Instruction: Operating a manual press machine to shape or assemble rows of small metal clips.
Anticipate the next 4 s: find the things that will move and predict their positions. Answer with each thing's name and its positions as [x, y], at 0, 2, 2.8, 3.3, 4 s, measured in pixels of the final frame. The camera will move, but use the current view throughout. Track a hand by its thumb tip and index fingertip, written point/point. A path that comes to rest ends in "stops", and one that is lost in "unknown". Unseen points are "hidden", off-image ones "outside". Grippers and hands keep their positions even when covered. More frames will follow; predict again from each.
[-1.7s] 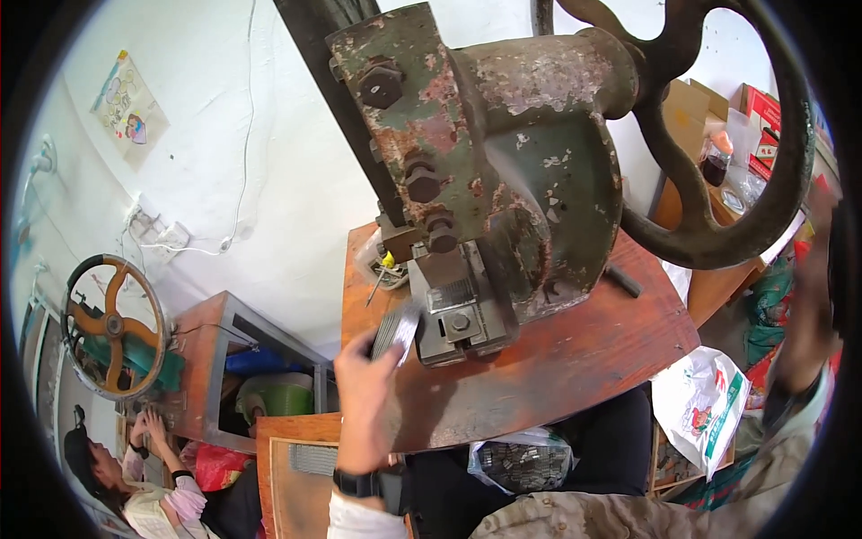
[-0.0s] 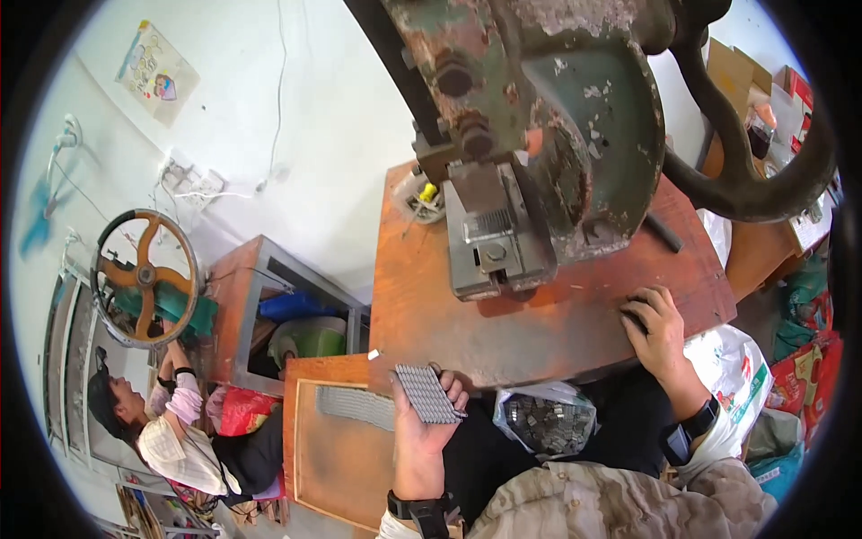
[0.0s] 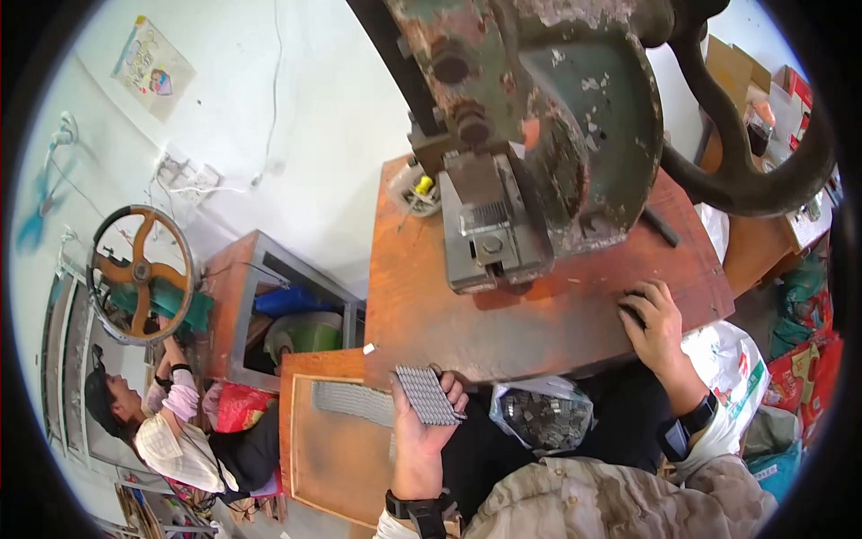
stack of metal clip strips: hidden [324, 401] [309, 393] [444, 232] [473, 227]
left hand: [390, 371]/[435, 373] [325, 405]/[314, 394] [313, 396]/[310, 396] [444, 237]/[433, 228] [451, 226]/[454, 202]
right hand: [627, 314]/[628, 303] [672, 302]/[669, 297] [658, 313]/[656, 304] [622, 314]/[625, 302] [580, 307]/[585, 286]

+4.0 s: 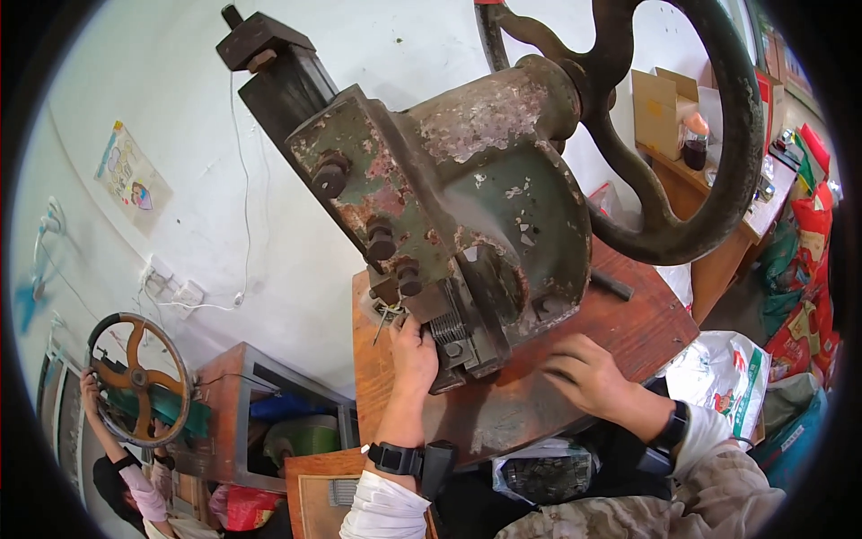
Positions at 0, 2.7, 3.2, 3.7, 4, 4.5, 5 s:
stack of metal clip strips: [446, 327] [447, 328] [408, 320] [433, 421] [450, 414] [451, 414] [441, 419]
left hand: [427, 329]/[426, 307] [433, 343]/[436, 313] [429, 327]/[412, 317] [417, 427]/[411, 413] [420, 411]/[412, 401] [443, 417]/[422, 402] [393, 417]/[383, 416]
right hand: [549, 379]/[549, 362] [727, 127]/[720, 90] unknown

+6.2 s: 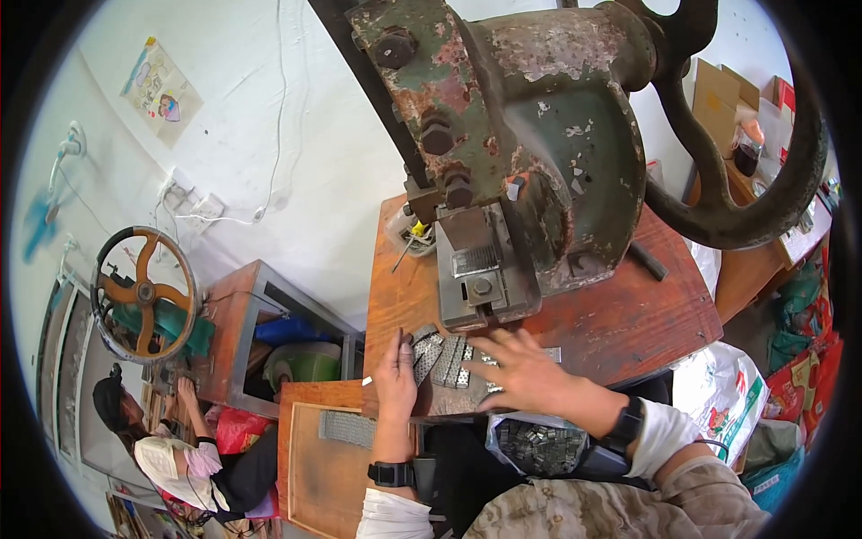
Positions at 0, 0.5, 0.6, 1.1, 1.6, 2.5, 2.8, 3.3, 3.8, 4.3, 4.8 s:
stack of metal clip strips: [455, 362] [474, 364] [478, 363] [434, 356] [484, 366] [478, 397] [516, 432] hidden hidden hidden hidden
left hand: [396, 345]/[391, 330] [447, 372]/[423, 345] [462, 374]/[438, 343] [345, 433]/[340, 424] [442, 347]/[427, 328] [467, 387]/[466, 367] [510, 455]/[509, 442] [344, 437]/[326, 433] [332, 429]/[321, 423] stops
right hand: [486, 405]/[469, 362] [529, 413]/[522, 357] [534, 409]/[529, 353] [466, 410]/[437, 362] [525, 421]/[511, 355] [507, 442]/[483, 394] [533, 471]/[524, 455] [581, 447]/[582, 436] [589, 449]/[592, 436] stops

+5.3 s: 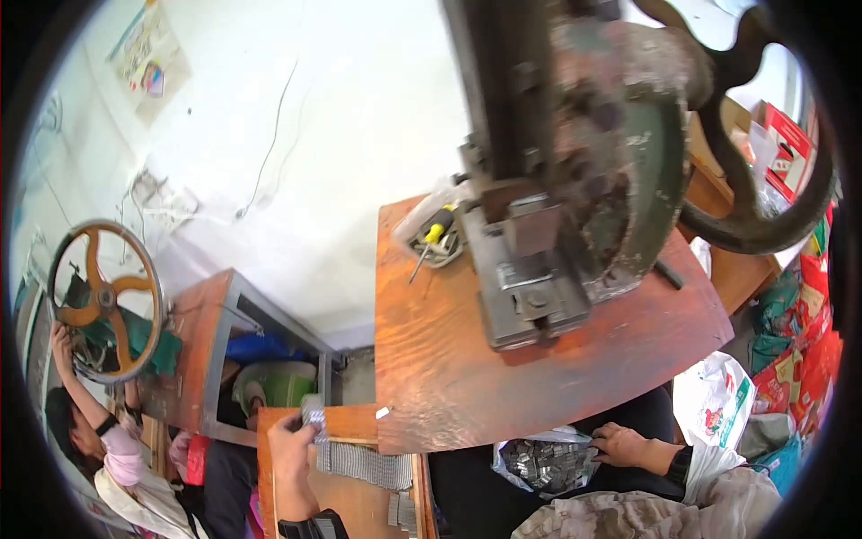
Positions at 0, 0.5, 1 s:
stack of metal clip strips: [314, 416] [394, 359] [500, 273]
left hand: [317, 425]/[315, 413] [521, 262]/[494, 254] [480, 268]/[481, 245]
right hand: [596, 462]/[593, 445] [612, 459]/[613, 441] [622, 377]/[621, 345]

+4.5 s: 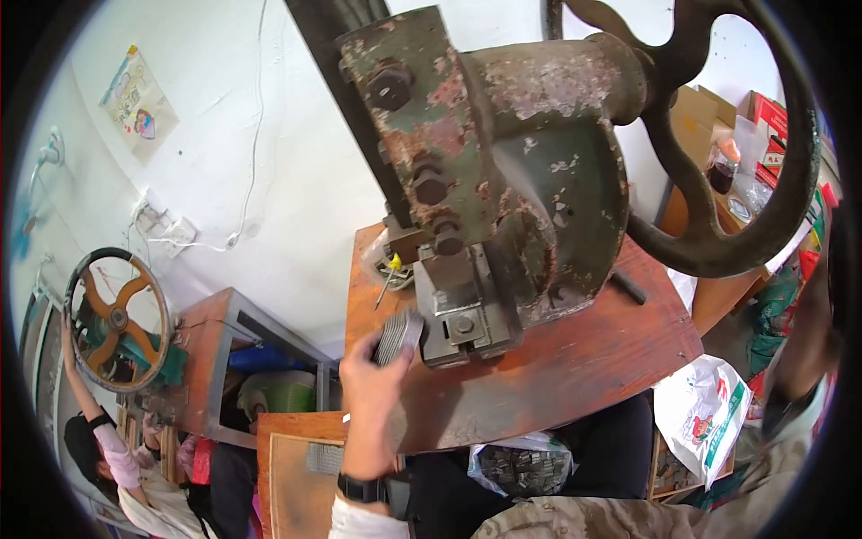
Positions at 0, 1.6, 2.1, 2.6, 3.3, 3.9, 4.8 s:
stack of metal clip strips: [399, 337] [443, 440] [476, 481] hidden hidden hidden hidden
stack of metal clip strips: hidden hidden hidden [322, 445] [333, 449] [326, 446] [469, 304]
left hand: [420, 344]/[396, 331] [454, 441]/[443, 428] [445, 464]/[488, 462] [345, 452]/[331, 449] [335, 455]/[325, 445] [330, 454]/[321, 448] [470, 280]/[456, 269]

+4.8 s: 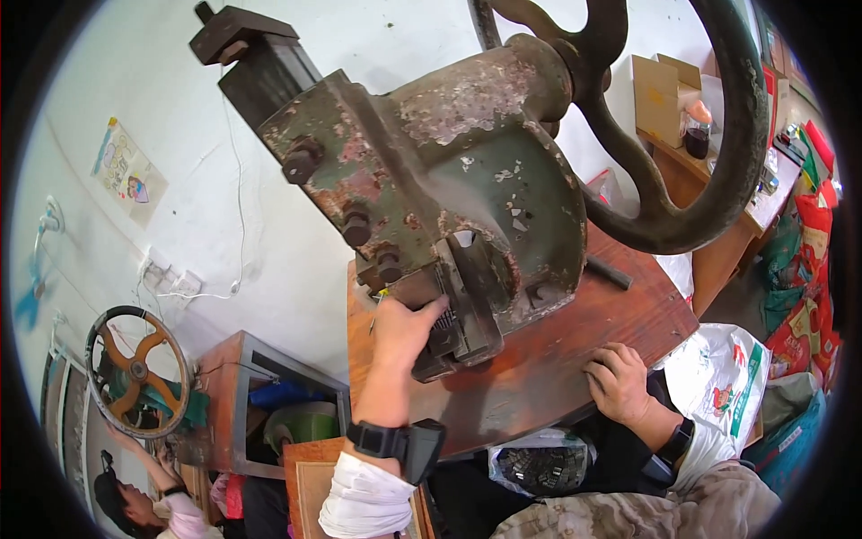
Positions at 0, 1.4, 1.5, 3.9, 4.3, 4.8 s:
stack of metal clip strips: [439, 323] [439, 307] [440, 307] [436, 317] [454, 314] [434, 305]
large dark press handwheel: [609, 61] [609, 61] [609, 61] hidden [646, 41] hidden
left hand: [435, 302]/[423, 294] [421, 314]/[414, 290] [422, 315]/[416, 290] [412, 325]/[416, 301] [425, 323]/[424, 300] [457, 305]/[419, 294]
right hand: [592, 379]/[589, 367] [439, 322]/[451, 268] [441, 322]/[450, 268] unknown

